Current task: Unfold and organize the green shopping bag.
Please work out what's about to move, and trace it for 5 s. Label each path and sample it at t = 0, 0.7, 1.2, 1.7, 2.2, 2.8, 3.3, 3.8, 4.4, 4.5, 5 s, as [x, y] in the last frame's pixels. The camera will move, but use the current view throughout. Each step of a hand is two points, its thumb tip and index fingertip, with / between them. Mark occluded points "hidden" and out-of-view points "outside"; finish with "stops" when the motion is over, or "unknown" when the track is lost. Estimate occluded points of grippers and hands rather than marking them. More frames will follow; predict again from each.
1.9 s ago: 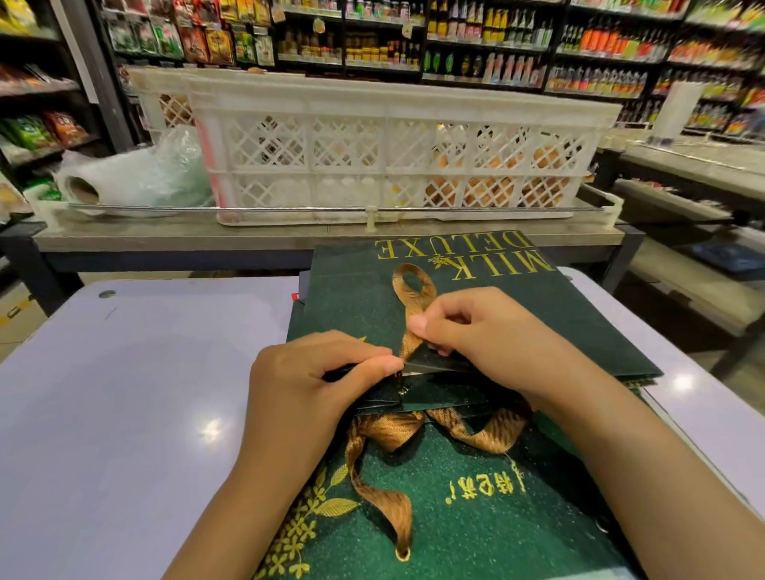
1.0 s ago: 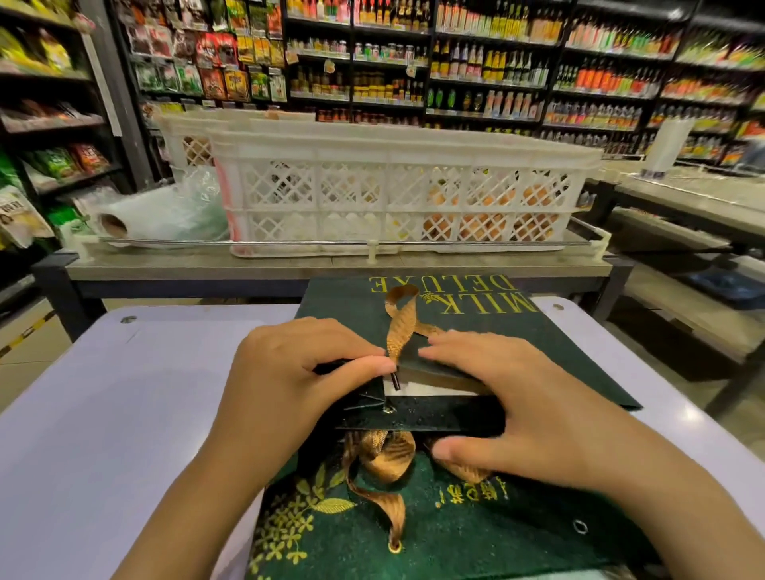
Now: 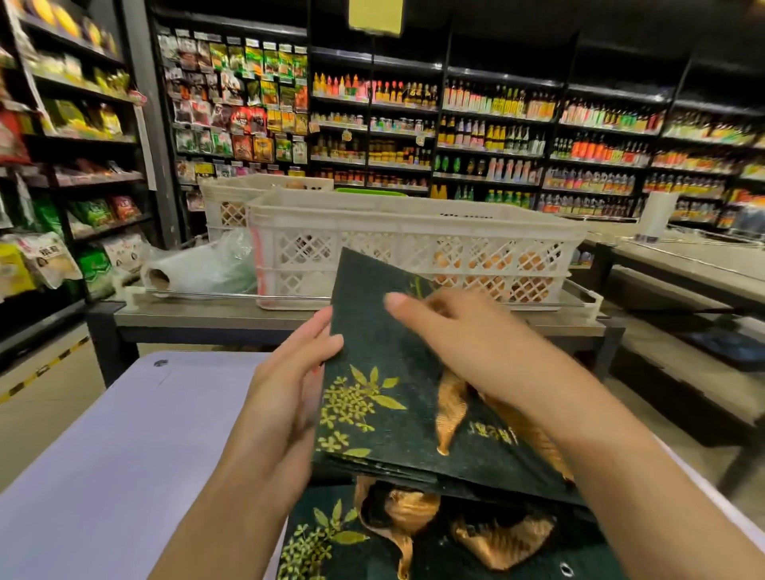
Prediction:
green paper bag with gold ribbon handles: [418, 389] [394, 336] [382, 310] [124, 406] [170, 420] [185, 408] [196, 405] [192, 418] stops
green paper bag with gold ribbon handles: [448, 544] [448, 544] [448, 544] [448, 544] [448, 544] [448, 544] [448, 544] [448, 544] [435, 483] [436, 481] [438, 502]
left hand: [352, 331]/[356, 299] [349, 359]/[363, 358] [219, 353]/[220, 323] outside [43, 438]/[55, 431] [123, 391]/[125, 366] [190, 416]/[180, 381] [230, 377]/[236, 368] [389, 519]/[389, 444] [384, 502]/[387, 445] [381, 460]/[385, 465]

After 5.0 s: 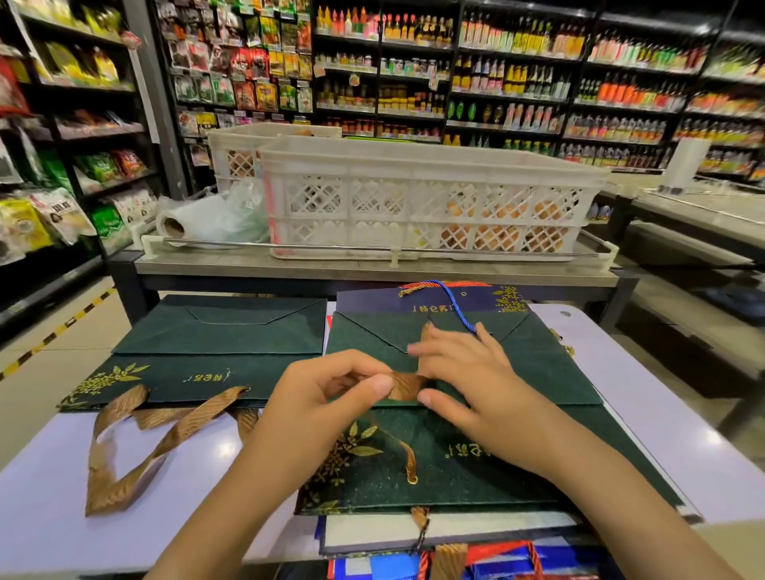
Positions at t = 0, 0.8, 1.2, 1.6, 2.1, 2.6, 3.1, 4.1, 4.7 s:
green paper bag with gold ribbon handles: [448, 421] [452, 413] [456, 417] [464, 409] [434, 396] [406, 376] [403, 376] [399, 370] [384, 365]
left hand: [396, 384]/[400, 389] [395, 351]/[395, 378] [467, 387]/[437, 408] [479, 327]/[463, 332] [552, 495]/[518, 417] [487, 450]/[463, 426] [480, 433]/[454, 430] [482, 432]/[449, 453] [464, 418]/[453, 446]
right hand: [415, 391]/[404, 379] [475, 395]/[484, 419] [484, 383]/[486, 416] [545, 399]/[537, 411] [550, 412]/[546, 419] [501, 403]/[502, 408] [496, 416]/[497, 420] [496, 407]/[474, 407] [484, 412]/[464, 411]

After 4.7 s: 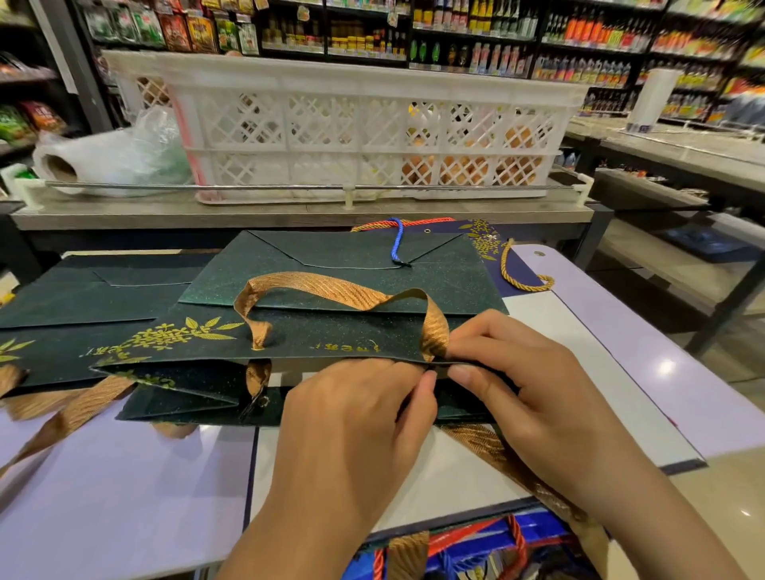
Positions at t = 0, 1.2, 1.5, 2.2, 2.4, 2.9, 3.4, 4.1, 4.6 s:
green paper bag with gold ribbon handles: [335, 317] [344, 303] [336, 319] [345, 318] [347, 322] [369, 307] [365, 184] [211, 45] [438, 302]
left hand: [426, 369]/[415, 405] [402, 369]/[385, 331] [368, 372]/[375, 363] [375, 371]/[377, 366] [369, 376]/[381, 367] [414, 373]/[407, 345] [437, 279]/[428, 220] outside [255, 320]/[261, 303]
right hand: [452, 359]/[427, 361] [453, 359]/[428, 362] [422, 358]/[425, 376] [457, 307]/[436, 345] [468, 296]/[458, 334] [516, 309]/[519, 324] [531, 177]/[464, 188] [428, 284]/[421, 264] [580, 322]/[567, 319]

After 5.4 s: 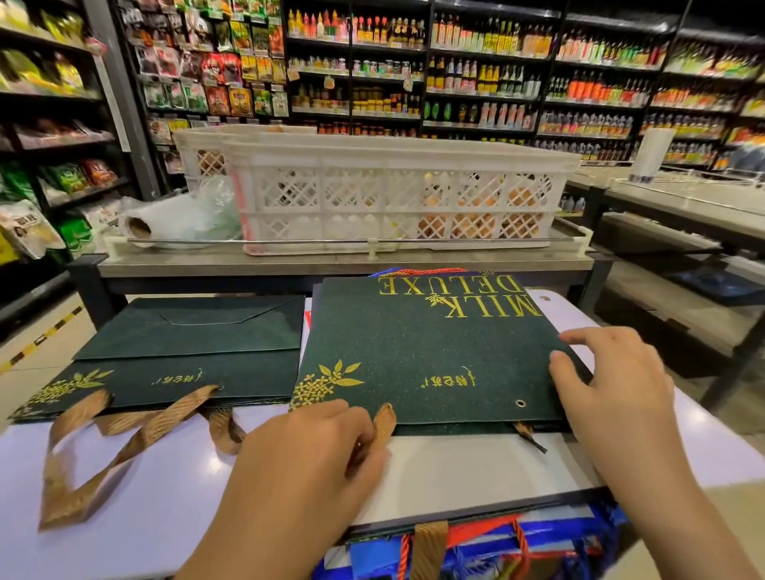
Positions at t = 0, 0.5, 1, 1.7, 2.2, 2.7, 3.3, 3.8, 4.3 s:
green paper bag with gold ribbon handles: [433, 352] [448, 350] [445, 350] [437, 346] [447, 338] [448, 355] [436, 348] [424, 355] [418, 348]
left hand: [402, 449]/[367, 463] [398, 395]/[402, 372] [419, 413]/[456, 385] [460, 388]/[451, 414] [466, 373]/[489, 365] [439, 305]/[432, 338] [510, 404]/[498, 400] [493, 420]/[495, 413] [474, 397]/[476, 388]
right hand: [555, 351]/[555, 333] [381, 439]/[387, 440] [407, 432]/[413, 447] [462, 396]/[459, 437] [481, 399]/[482, 439] [526, 403]/[520, 429] [538, 374]/[542, 357] [519, 385]/[523, 376] [519, 402]/[489, 381]

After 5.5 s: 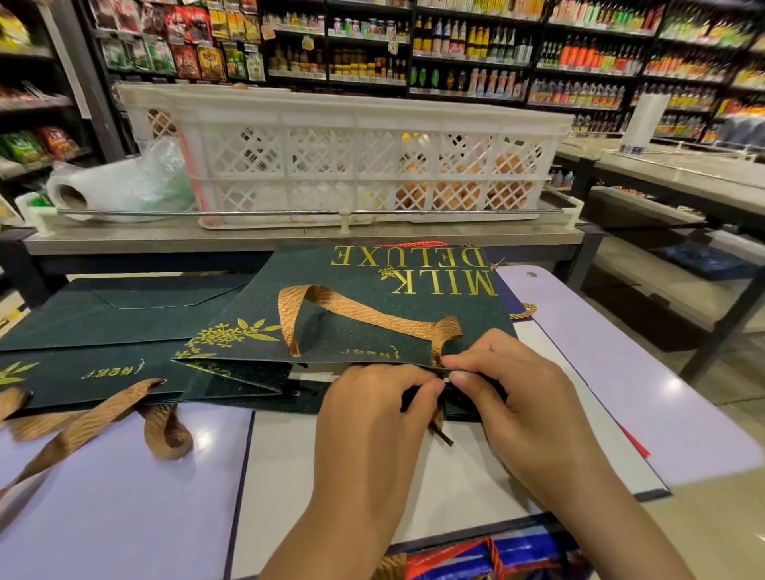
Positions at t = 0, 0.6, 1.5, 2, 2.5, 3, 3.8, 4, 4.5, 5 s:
green paper bag with gold ribbon handles: [365, 313] [369, 307] [356, 322] [365, 319] [361, 315] [363, 319] [229, 159] [218, 25] [165, 28] [95, 238]
left hand: [443, 375]/[448, 390] [440, 386]/[441, 385] [360, 384]/[382, 364] [318, 358]/[334, 318] [243, 327]/[238, 316] [232, 328]/[237, 304] [67, 82]/outside [90, 123]/outside outside outside
right hand: [458, 363]/[433, 357] [464, 365]/[440, 355] [448, 366]/[449, 382] [474, 344]/[472, 363] [481, 317]/[482, 345] [512, 306]/[514, 354] [427, 314]/[382, 245] [458, 223]/[429, 197] [527, 102]/[530, 109] [256, 271]/[281, 243]

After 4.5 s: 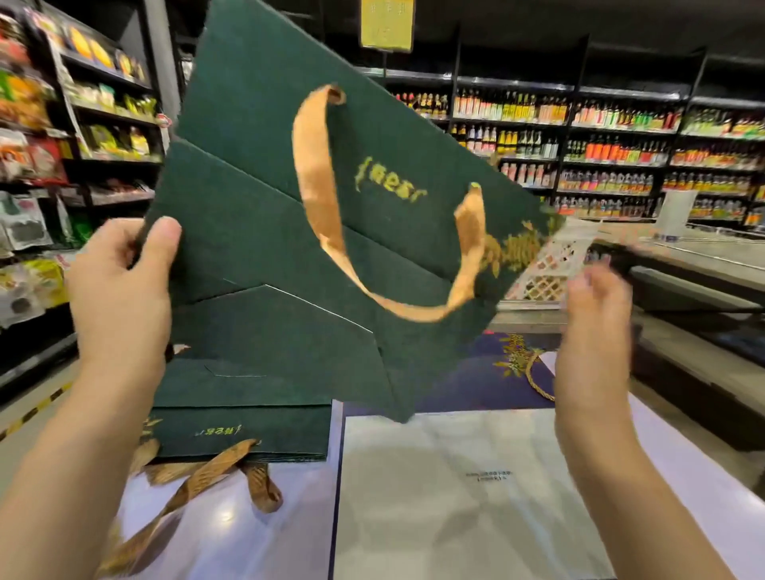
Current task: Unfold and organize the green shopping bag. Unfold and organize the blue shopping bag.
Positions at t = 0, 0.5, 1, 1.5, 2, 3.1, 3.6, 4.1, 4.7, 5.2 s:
green paper bag with gold ribbon handles: [335, 221] [248, 331] [223, 399] [222, 405] [220, 404] [145, 401] [145, 401] [145, 401] hidden hidden
blue and white paper bag with gold cord handles: [484, 448] [484, 448] [484, 448] [484, 448] [484, 448] [456, 450] [400, 470] [404, 461] [337, 471] [359, 458]
left hand: [168, 208]/[185, 228] [124, 317]/[105, 309] [129, 399]/[120, 417] [139, 408]/[115, 426] [199, 412]/[179, 386] [375, 453]/[349, 456] [295, 386]/[311, 377] [311, 340]/[344, 330] [253, 366]/[268, 371] [274, 342]/[291, 340]
right hand: [558, 264]/[560, 255] [347, 356]/[363, 334] [285, 399]/[337, 373] [290, 410]/[330, 385] [250, 418]/[294, 384] [457, 466]/[446, 416] [427, 415]/[413, 376] [443, 332]/[443, 302] [457, 330]/[449, 332] [456, 269]/[436, 261]

